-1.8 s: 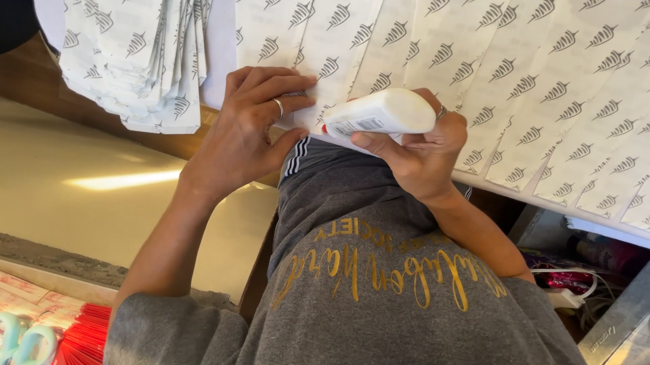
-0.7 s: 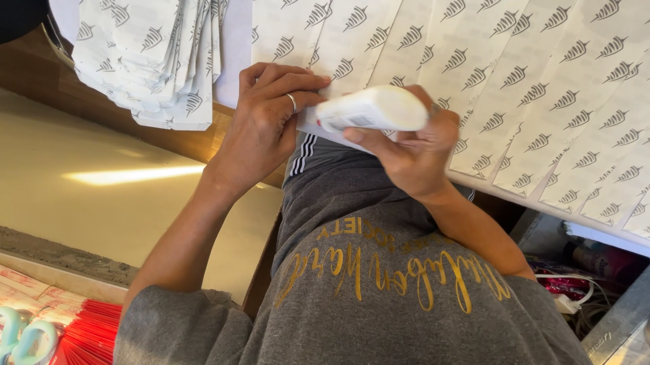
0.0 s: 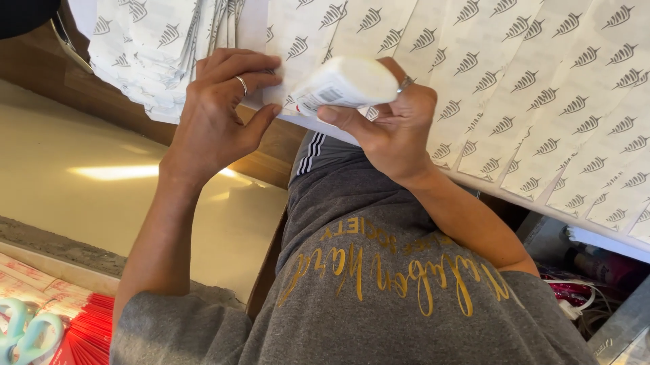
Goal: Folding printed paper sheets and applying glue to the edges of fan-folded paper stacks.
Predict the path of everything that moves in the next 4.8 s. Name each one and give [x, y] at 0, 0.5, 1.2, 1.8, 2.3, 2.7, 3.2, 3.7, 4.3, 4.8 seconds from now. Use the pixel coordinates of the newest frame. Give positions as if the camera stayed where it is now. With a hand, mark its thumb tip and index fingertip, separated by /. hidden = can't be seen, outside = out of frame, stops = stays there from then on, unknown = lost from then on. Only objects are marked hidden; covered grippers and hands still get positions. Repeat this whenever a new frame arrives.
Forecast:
white glue bottle with red tip: [343, 85] [326, 79] [305, 80] outside outside outside stops
left hand: [279, 103]/[277, 87] [280, 105]/[278, 82] [246, 86]/[275, 80] [348, 69]/[360, 59] outside outside outside outside outside outside
right hand: [321, 110]/[340, 84] [307, 106]/[323, 75] [287, 106]/[308, 84] [640, 144]/[639, 128] outside outside outside outside outside outside

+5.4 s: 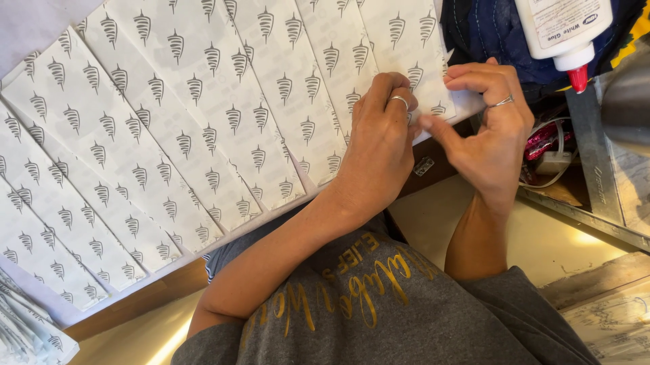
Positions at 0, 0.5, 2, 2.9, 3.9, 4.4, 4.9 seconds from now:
left hand: [407, 119]/[412, 112] [403, 123]/[412, 129] [365, 165]/[361, 164] [360, 149]/[357, 153] [354, 153]/[362, 141] [322, 189]/[321, 176] [322, 186]/[312, 177]
right hand: [416, 110]/[451, 87] [437, 94]/[450, 92] [399, 146]/[397, 143] [382, 137]/[398, 130] [382, 128]/[397, 125] [361, 154]/[358, 137] [340, 179]/[335, 163]

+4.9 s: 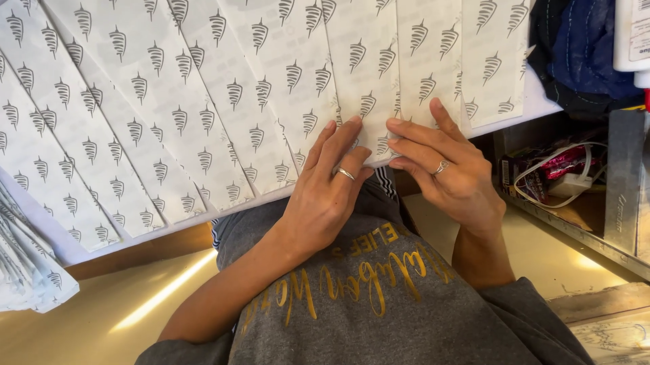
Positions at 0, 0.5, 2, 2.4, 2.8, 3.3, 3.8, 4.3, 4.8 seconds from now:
left hand: [370, 163]/[364, 152] [369, 165]/[359, 160] [350, 157]/[359, 140] [343, 186]/[341, 176] [314, 184]/[306, 174] [304, 183]/[307, 183] [314, 172]/[308, 181] [330, 171]/[305, 154] [302, 179]/[309, 158]
right hand: [390, 160]/[391, 141] [398, 152]/[397, 148] [377, 141]/[394, 137] [387, 144]/[378, 144] [338, 177]/[334, 163] [349, 169]/[344, 171] [338, 163]/[345, 163] [345, 154]/[344, 153] [334, 159]/[343, 153]

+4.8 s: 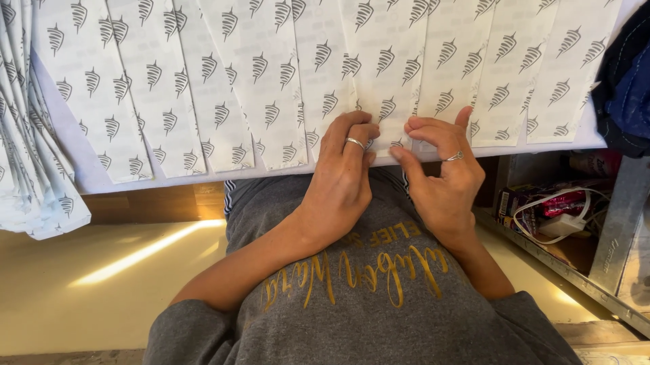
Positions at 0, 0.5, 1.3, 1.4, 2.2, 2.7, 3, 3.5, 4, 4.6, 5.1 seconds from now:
left hand: [360, 154]/[377, 134] [317, 168]/[316, 153] [316, 166]/[314, 166] [316, 160]/[310, 166] [323, 156]/[319, 143] [300, 161]/[319, 151] [267, 175]/[264, 163] [261, 176]/[258, 173] [260, 164]/[255, 171] [270, 166]/[254, 148] [252, 167]/[259, 156]
right hand: [396, 142]/[412, 136] [346, 171]/[347, 147] [346, 158]/[346, 160] [344, 155]/[348, 158] [350, 145]/[345, 145] [345, 145]/[344, 146] [298, 170]/[297, 154] [292, 168]/[291, 166] [286, 155]/[290, 162] [292, 152]/[287, 154] [279, 152]/[282, 151]

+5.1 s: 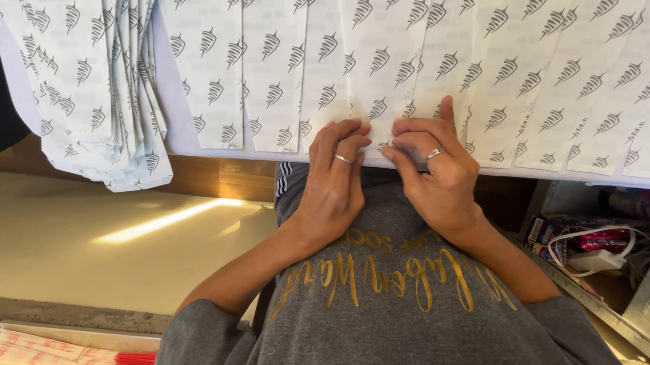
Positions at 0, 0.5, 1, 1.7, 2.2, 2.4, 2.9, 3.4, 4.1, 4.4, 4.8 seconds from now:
left hand: [356, 152]/[367, 141] [307, 161]/[306, 148] [305, 160]/[303, 157] [309, 147]/[301, 136] [331, 150]/[305, 133] [309, 144]/[303, 134] [285, 166]/[282, 160] [253, 158]/[248, 146] [247, 148]/[244, 153] [251, 144]/[233, 136] [234, 140]/[237, 125]
right hand: [385, 141]/[392, 140] [334, 161]/[334, 141] [339, 158]/[342, 153] [335, 142]/[341, 141] [341, 137]/[338, 142] [341, 140]/[340, 143] [331, 139]/[325, 133] [276, 153]/[281, 148] [279, 141]/[287, 152] [267, 140]/[273, 132] [284, 134]/[280, 137]

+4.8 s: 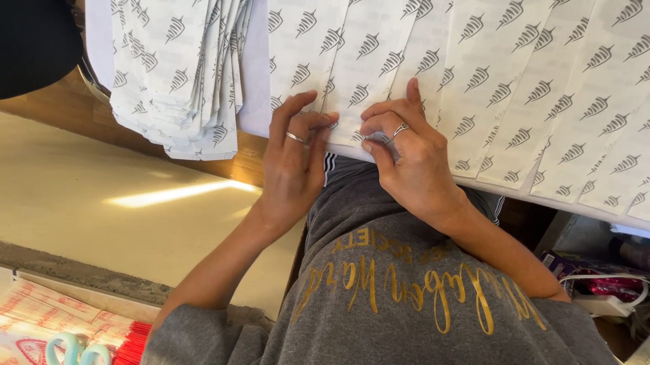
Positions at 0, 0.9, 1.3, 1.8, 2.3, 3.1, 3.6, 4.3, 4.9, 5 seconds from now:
left hand: [320, 128]/[327, 114] [279, 135]/[274, 119] [267, 132]/[271, 131] [272, 123]/[261, 127] [268, 116]/[256, 103] [278, 117]/[253, 95] [290, 115]/[265, 97] [381, 144]/[380, 128] outside outside
right hand: [366, 131]/[366, 133] [300, 136]/[302, 122] [303, 132]/[310, 133] [304, 123]/[312, 136] [303, 120]/[302, 124] [297, 119]/[306, 118] [306, 122]/[311, 118] [432, 164]/[448, 133] outside outside

